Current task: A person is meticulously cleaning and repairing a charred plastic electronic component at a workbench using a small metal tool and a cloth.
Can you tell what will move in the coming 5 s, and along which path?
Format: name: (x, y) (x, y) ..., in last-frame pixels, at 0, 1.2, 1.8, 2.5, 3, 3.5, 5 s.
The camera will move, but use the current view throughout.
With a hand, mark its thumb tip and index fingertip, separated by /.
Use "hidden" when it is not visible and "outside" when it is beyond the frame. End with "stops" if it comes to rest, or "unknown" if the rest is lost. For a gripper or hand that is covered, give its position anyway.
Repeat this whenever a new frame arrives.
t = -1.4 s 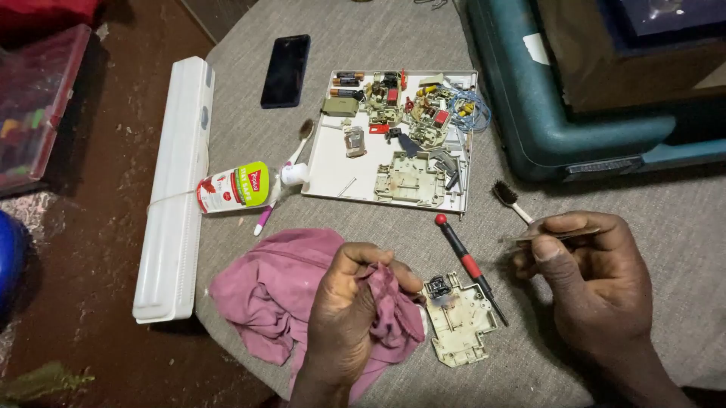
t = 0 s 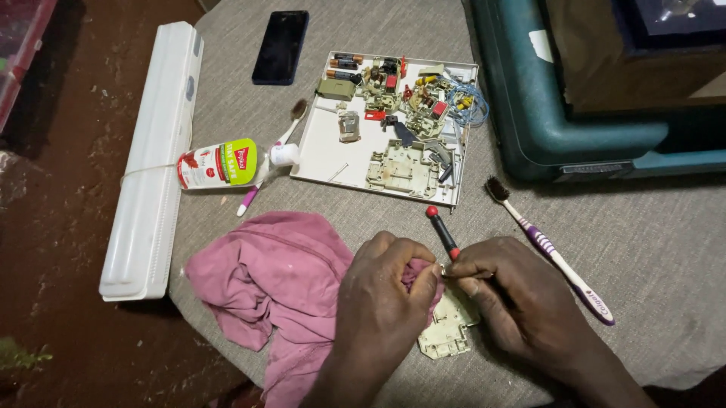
metal tweezers: (474, 274) (457, 268) (469, 269) (474, 266) (459, 267) hidden (534, 255)
left hand: (435, 275)/(431, 275) (437, 284)/(438, 267) (438, 286)/(431, 263) (437, 275)/(442, 261) (443, 287)/(437, 263) (436, 282)/(439, 268) (410, 268)/(426, 251)
right hand: (467, 284)/(453, 273) (448, 278)/(445, 269) (475, 274)/(467, 264) (472, 271)/(460, 265) (458, 279)/(457, 269) (449, 281)/(459, 274) (521, 255)/(538, 252)

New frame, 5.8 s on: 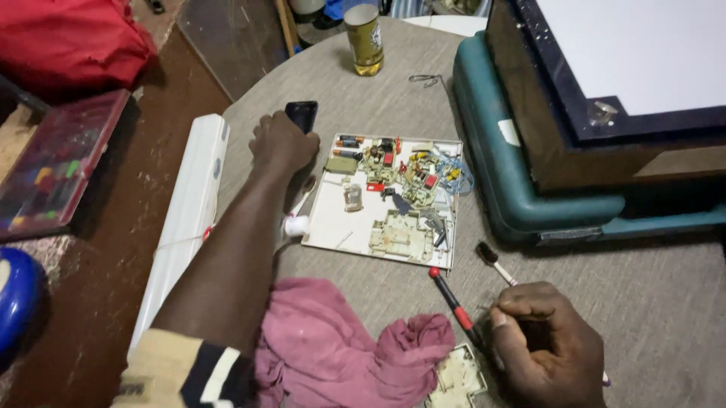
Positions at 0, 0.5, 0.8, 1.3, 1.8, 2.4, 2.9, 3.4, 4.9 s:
pink cloth: (335, 351) (335, 351) (335, 351) (300, 337) (299, 341) (292, 346) (304, 343) (283, 364) (298, 358)
metal tweezers: (516, 316) (516, 309) (517, 311) (507, 319) (513, 318) (516, 320) (537, 322) (529, 363) (461, 377)
off-white plastic component casing: (457, 380) (457, 380) (457, 380) (457, 380) (457, 380) (457, 380) (457, 380) (457, 380) (457, 396)
left hand: (316, 134)/(284, 122) (323, 117)/(282, 114) (321, 117)/(284, 118) (434, 351)/(444, 351) (448, 357)/(452, 337) (398, 326)/(396, 358) (339, 352)/(349, 339) (204, 404)/(203, 373) (431, 381)/(425, 345)
right hand: (499, 314)/(504, 311) (497, 307)/(502, 307) (499, 306)/(501, 310) (492, 314)/(497, 315) (497, 312)/(502, 313) (498, 316)/(504, 310) (519, 320)/(530, 317) (509, 361)/(516, 354) (444, 389)/(443, 373)

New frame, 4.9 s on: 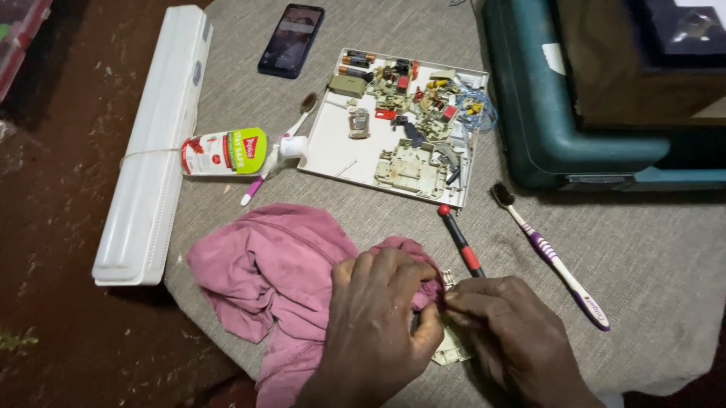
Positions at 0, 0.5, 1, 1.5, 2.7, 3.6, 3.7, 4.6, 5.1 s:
pink cloth: (286, 283) (281, 281) (286, 279) (289, 279) (287, 283) (282, 279) (277, 275) (268, 301) (269, 304)
metal tweezers: (467, 308) (464, 284) (470, 290) (474, 295) hidden (525, 293) (531, 304) (523, 311) (492, 307)
left hand: (434, 311)/(432, 275) (439, 311)/(424, 269) (448, 319)/(427, 313) (461, 324)/(433, 314) (445, 323)/(436, 318) (356, 281)/(365, 282) (345, 284)/(347, 283) (433, 339)/(435, 312) (438, 359)/(428, 357)
right hand: (448, 319)/(449, 303) (458, 303)/(460, 293) (468, 298)/(462, 285) (469, 300)/(458, 286) (450, 321)/(443, 305) (517, 297)/(514, 284) (510, 300)/(512, 287) (509, 318)/(498, 295) (481, 315)/(467, 292)

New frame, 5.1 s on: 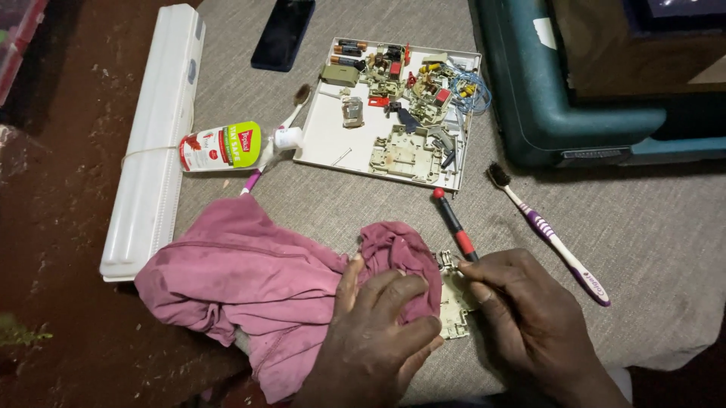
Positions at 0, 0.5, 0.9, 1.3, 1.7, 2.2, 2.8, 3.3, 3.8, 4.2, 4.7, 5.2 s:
pink cloth: (270, 289) (274, 290) (271, 285) (267, 286) (271, 276) (270, 280) (270, 285) (277, 275) (275, 278) (266, 270) (256, 272) (253, 264)
metal tweezers: (488, 283) (484, 282) (515, 310) (530, 293) (533, 294) (512, 297) (516, 295) (518, 266) (511, 287) (493, 278) (463, 262) (465, 259)
off-white plastic component casing: (454, 297) (457, 301) (453, 300) (435, 272) (445, 267) (444, 266) (444, 264) (466, 260) (455, 261) (460, 260) (445, 276) (447, 270)
left hand: (437, 338)/(427, 336) (452, 357)/(454, 323) (430, 339)/(439, 310) (472, 301)/(442, 296) (447, 292)/(447, 286) (464, 306)/(461, 292) (445, 307)/(462, 278) (471, 276)/(479, 260) (440, 314)/(452, 284) (440, 256)/(451, 223) (431, 249)/(427, 249) (432, 253)/(424, 252)
right hand: (477, 292)/(463, 270) (472, 287)/(461, 266) (505, 317)/(488, 299) (529, 302)/(524, 284) (535, 300)/(529, 297) (498, 304)/(505, 300) (509, 304)/(517, 297) (521, 291)/(525, 266) (521, 301)/(505, 280) (496, 289)/(482, 273) (465, 279)/(459, 260) (464, 267)/(469, 268)

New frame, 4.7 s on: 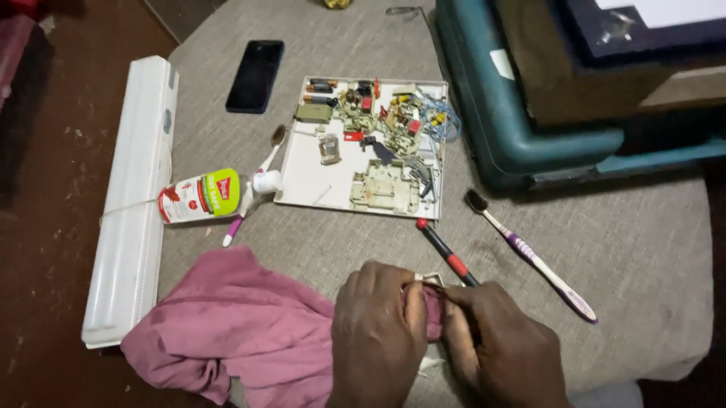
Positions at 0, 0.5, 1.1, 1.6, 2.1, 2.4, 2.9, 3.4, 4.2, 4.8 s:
off-white plastic component casing: (432, 312) (433, 305) (438, 301) (439, 298) (439, 297) (438, 297) (445, 300) (440, 297) (443, 303) (442, 305)
left hand: (416, 286)/(412, 286) (417, 289)/(409, 288) (412, 283)/(408, 307) (413, 282)/(405, 306) (407, 283)/(403, 308) (407, 287)/(407, 303) stops
right hand: (453, 311)/(445, 293) (451, 299)/(455, 299) (439, 316)/(433, 292) (442, 311)/(434, 289) (435, 312)/(430, 295) (444, 299)/(441, 289) (455, 314)/(444, 298) (431, 313)/(437, 299) (450, 312)/(443, 300) (441, 322)/(430, 301)

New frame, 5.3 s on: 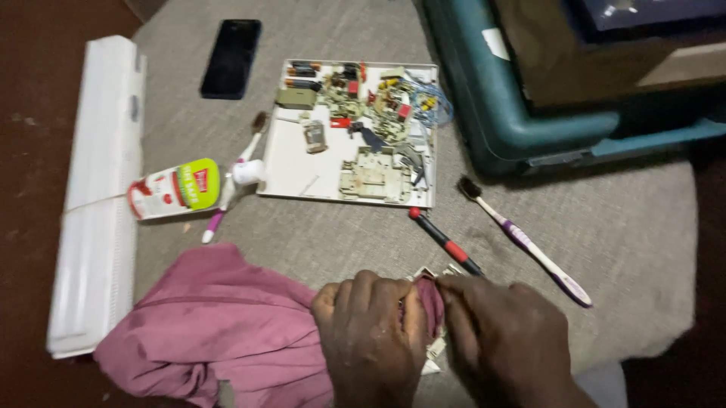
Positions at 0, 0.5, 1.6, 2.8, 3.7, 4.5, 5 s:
pink cloth: (221, 325) (217, 333) (213, 335) (222, 337) stops
metal tweezers: hidden (435, 290) (443, 282) (472, 297) (463, 312) (494, 314) (449, 312)
off-white plastic component casing: (437, 304) (431, 306) (427, 316) (432, 302) (436, 304) stops
left hand: (412, 287)/(405, 293) (407, 305)/(392, 300) (408, 303)/(393, 300) (406, 305)/(395, 301) (446, 343)/(414, 331) (422, 320)/(410, 327) (411, 325)/(417, 317)
right hand: (452, 300)/(438, 282) (444, 307)/(438, 287) (449, 295)/(441, 278) (477, 309)/(474, 293) (463, 320)/(461, 310) (490, 324)/(483, 305) (450, 326)/(443, 304)

